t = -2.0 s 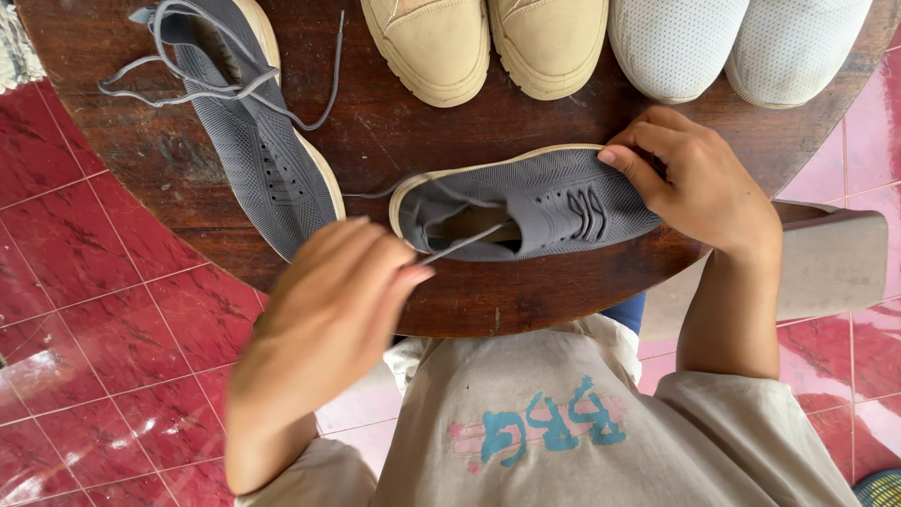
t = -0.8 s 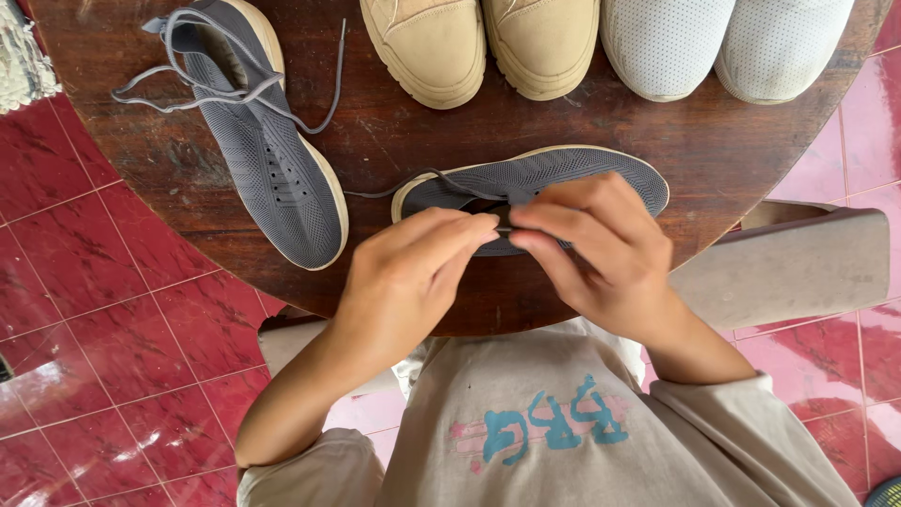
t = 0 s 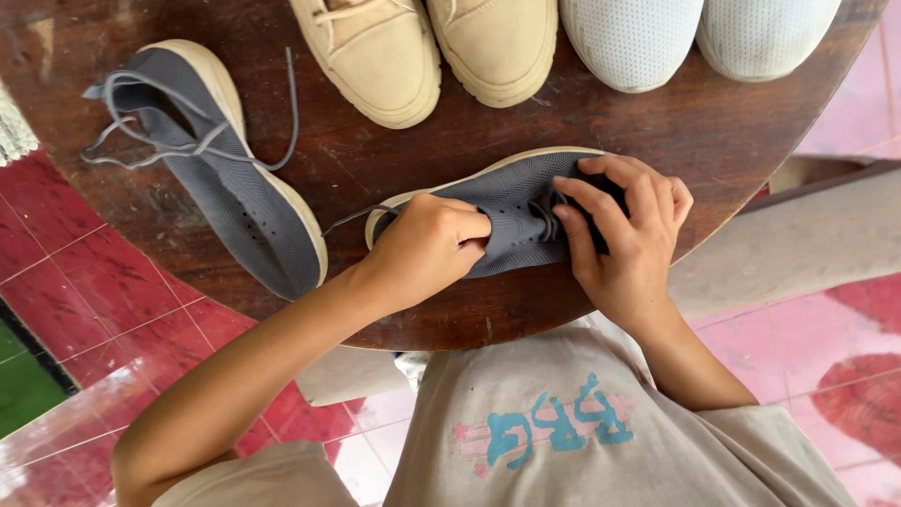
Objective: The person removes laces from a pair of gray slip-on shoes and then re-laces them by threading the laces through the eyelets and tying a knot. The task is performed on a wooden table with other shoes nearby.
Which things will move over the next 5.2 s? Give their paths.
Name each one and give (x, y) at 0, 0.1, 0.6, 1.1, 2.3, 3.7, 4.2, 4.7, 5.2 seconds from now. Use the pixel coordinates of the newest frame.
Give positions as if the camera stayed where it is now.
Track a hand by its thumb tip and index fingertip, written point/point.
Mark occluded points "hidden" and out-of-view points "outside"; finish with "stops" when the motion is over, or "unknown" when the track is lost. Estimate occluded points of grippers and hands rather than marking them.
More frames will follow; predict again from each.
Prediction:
gray knit sneaker: (518, 214) (518, 212) (512, 207) (513, 205) (526, 213) (524, 207) (479, 196) (482, 200) (484, 202)
gray shoelace: (542, 217) (537, 216) (520, 216) (520, 219) (558, 206) (569, 218) (564, 215) (515, 203) (516, 215)
left hand: (480, 247)/(476, 243) (480, 251)/(476, 245) (485, 252)/(487, 239) (490, 243)/(492, 236) (502, 247)/(511, 247) (477, 288)/(464, 265) (413, 292)/(433, 261) (448, 245)/(441, 241) (462, 252)/(457, 240)
right hand: (560, 208)/(562, 186) (546, 222)/(547, 204) (525, 236)/(524, 220) (528, 229)/(523, 215) (556, 241)/(566, 226) (596, 268)/(610, 256) (738, 212)/(737, 216) (549, 171)/(546, 163) (513, 185)/(513, 173)

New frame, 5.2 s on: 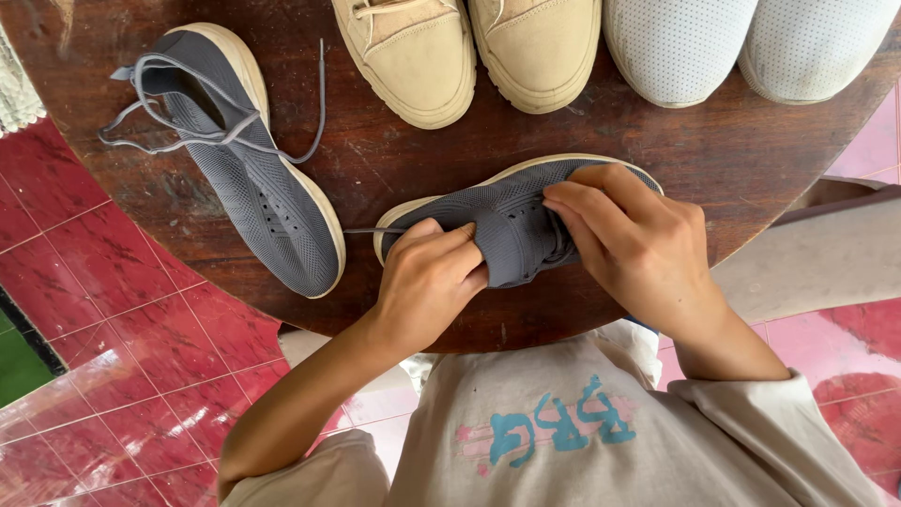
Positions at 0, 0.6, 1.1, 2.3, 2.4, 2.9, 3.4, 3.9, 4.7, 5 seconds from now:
gray shoelace: (558, 237) (585, 155) (554, 234) (466, 236) (442, 228) (459, 234) (449, 236) (442, 267) (567, 231) (560, 206)
left hand: (491, 268)/(488, 257) (490, 264)/(491, 255) (488, 241)/(480, 249) (382, 261)/(373, 266) (300, 249)/(291, 251) (348, 255)/(343, 236) (364, 270)/(359, 263) (337, 336)/(350, 304) (485, 258)/(490, 263) (486, 274)/(499, 263)
right hand: (555, 206)/(557, 193) (570, 233)/(544, 192) (559, 210)/(567, 210) (619, 189)/(627, 158) (619, 189)/(628, 159) (632, 183)/(639, 154) (630, 183)/(636, 154) (627, 181)/(630, 153) (629, 188)/(633, 169) (503, 285)/(542, 229)

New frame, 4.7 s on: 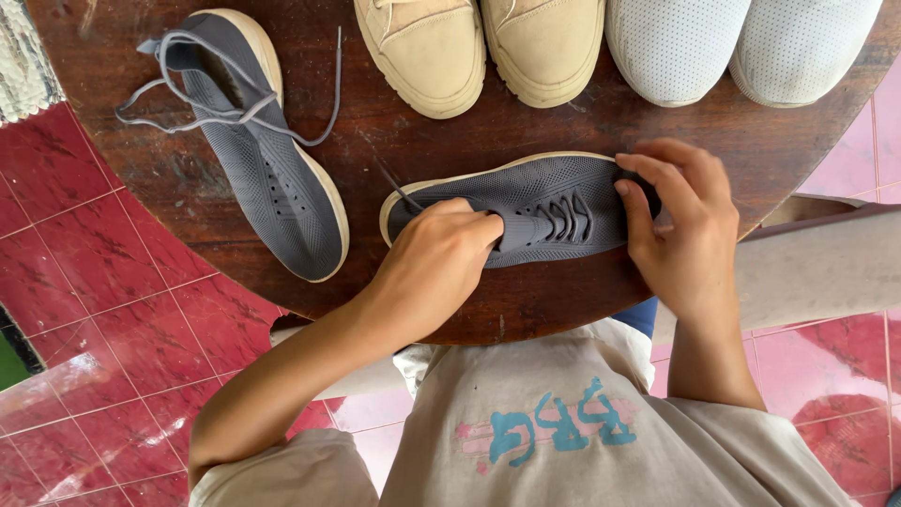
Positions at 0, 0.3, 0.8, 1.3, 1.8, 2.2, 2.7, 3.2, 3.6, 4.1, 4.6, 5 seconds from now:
gray shoelace: (563, 220) (557, 194) (564, 222) (561, 227) (542, 209) (555, 198) (588, 195) (614, 193) (574, 206) (572, 214) stops
left hand: (484, 245)/(489, 249) (485, 259)/(498, 247) (494, 224)/(494, 220) (501, 223)/(500, 230) (506, 214)/(506, 219) (504, 215)/(509, 208) (500, 222)/(502, 189) (529, 248)/(499, 182) (515, 236)/(518, 226) (508, 236)/(524, 226) (504, 242)/(521, 233) (512, 240)/(529, 225)
right hand: (621, 181)/(626, 161) (501, 267)/(539, 212) (512, 239)/(518, 229) (505, 243)/(512, 229) (566, 206)/(554, 189) (584, 182)/(586, 178) unknown

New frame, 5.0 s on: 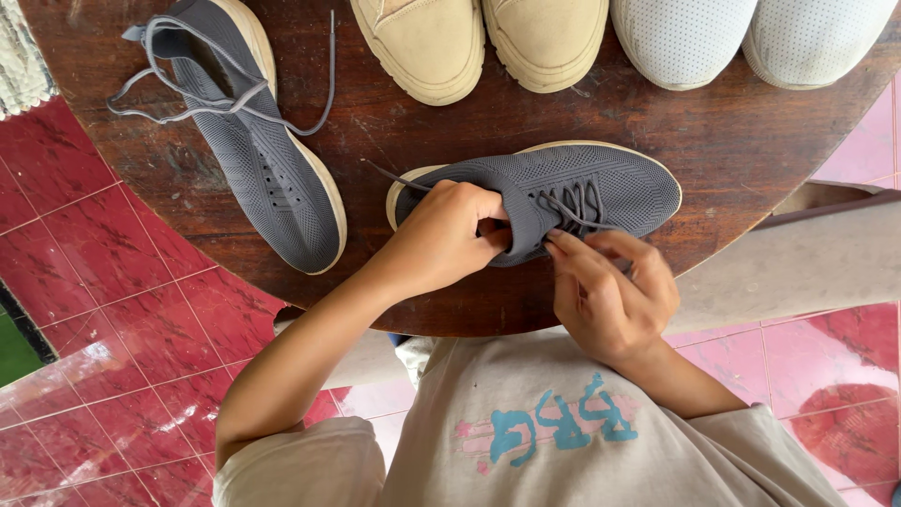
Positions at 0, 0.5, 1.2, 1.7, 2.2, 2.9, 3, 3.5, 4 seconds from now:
gray knit sneaker: (535, 201) (530, 201) (529, 199) (526, 208) (526, 209) stops
gray shoelace: (572, 211) (571, 212) (559, 214) (440, 187) (554, 208) (561, 210) (560, 210) (457, 225) (466, 217)
left hand: (510, 237)/(528, 222) (446, 247)/(461, 232) (405, 247)/(387, 227) (479, 244)/(483, 235) (492, 270)/(493, 270) (483, 279)/(491, 266) (482, 283)/(480, 287) (434, 298)/(428, 297) (421, 167)/(400, 178)
right hand: (551, 240)/(567, 253) (627, 175)/(655, 154) (624, 182)/(643, 168) (548, 210)/(556, 200) (556, 222)/(565, 219) (566, 233)/(570, 207) (567, 233)/(569, 209) (542, 221)/(556, 198) (628, 192)/(636, 195)

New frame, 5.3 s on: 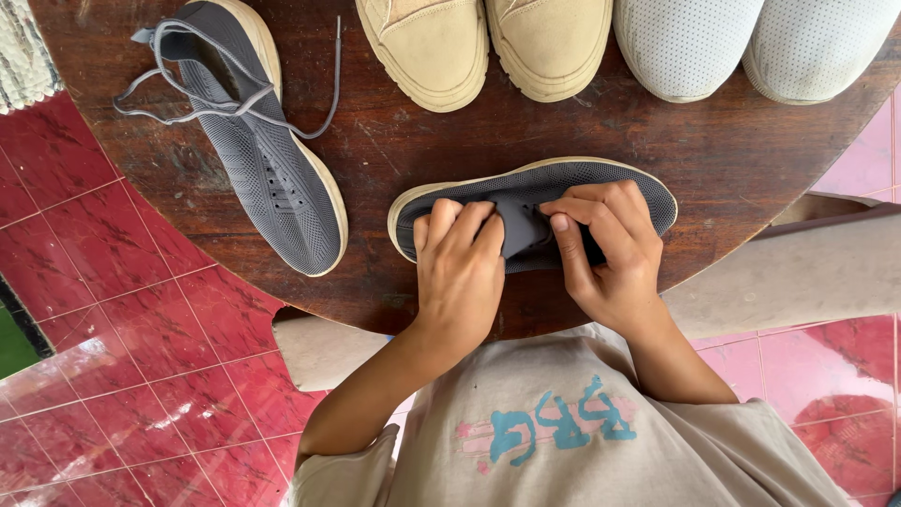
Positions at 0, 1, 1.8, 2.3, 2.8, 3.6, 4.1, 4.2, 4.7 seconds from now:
gray shoelace: (541, 211) (565, 228) (561, 218) (580, 223) (512, 177) (540, 217) (493, 252) (495, 253) (545, 227)
left hand: (493, 246)/(504, 224) (500, 234)/(504, 223) (504, 238)/(517, 221) (500, 225)/(507, 208) (472, 215)/(492, 215) (479, 287)/(467, 280) (361, 293)/(353, 276) (371, 270)/(367, 254) (449, 259)/(467, 244)
right hand: (555, 211)/(553, 208) (524, 248)/(532, 243) (547, 223)/(554, 204) (624, 195)/(631, 195) (551, 212)/(557, 170) (588, 177)/(582, 155) (589, 175)/(581, 154) (589, 174)/(581, 153) (486, 276)/(541, 265)

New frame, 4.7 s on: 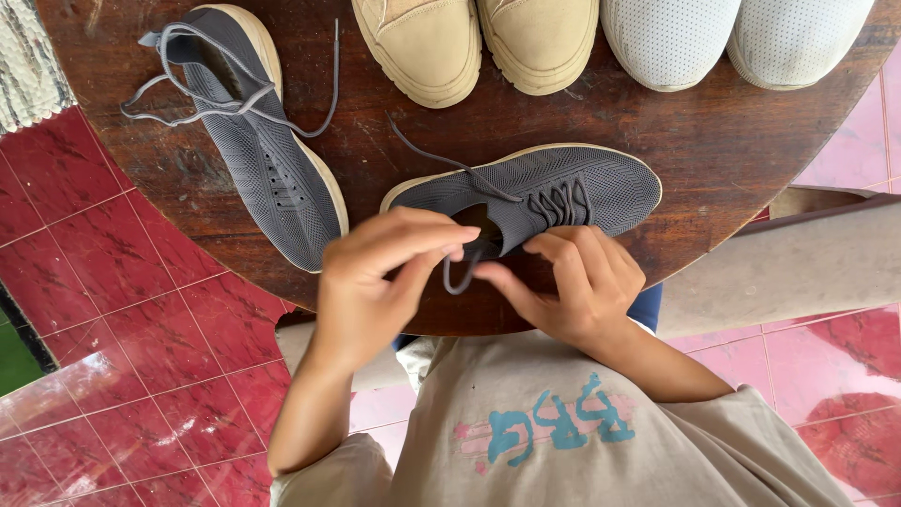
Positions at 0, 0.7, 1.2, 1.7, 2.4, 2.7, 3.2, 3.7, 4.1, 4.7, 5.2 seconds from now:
gray knit sneaker: (521, 200) (529, 199) (537, 195) (536, 197) (498, 200) (453, 212) (453, 241) (445, 239) stops
gray shoelace: (535, 208) (558, 208) (557, 199) (562, 208) (551, 236) (482, 271) (452, 244) (465, 257) (455, 261) (477, 268) (484, 259)
left hand: (444, 243)/(460, 226) (497, 240)/(499, 214) (502, 235)/(496, 194) (503, 234)/(512, 190) (463, 252)/(507, 225) (435, 276)/(468, 240) (424, 249)/(434, 244) (454, 266)/(450, 232) (467, 266)/(470, 253) (473, 313)/(475, 287) (420, 296)/(429, 277)
right hand: (482, 262)/(534, 248) (551, 239)/(560, 232) (547, 223)/(550, 211) (551, 247)/(564, 244) (791, 330)/(788, 303) (561, 321)/(565, 310) (482, 174)/(484, 160) (544, 245)/(544, 235) (478, 262)/(462, 227) (497, 260)/(503, 242) (575, 213)/(579, 205)

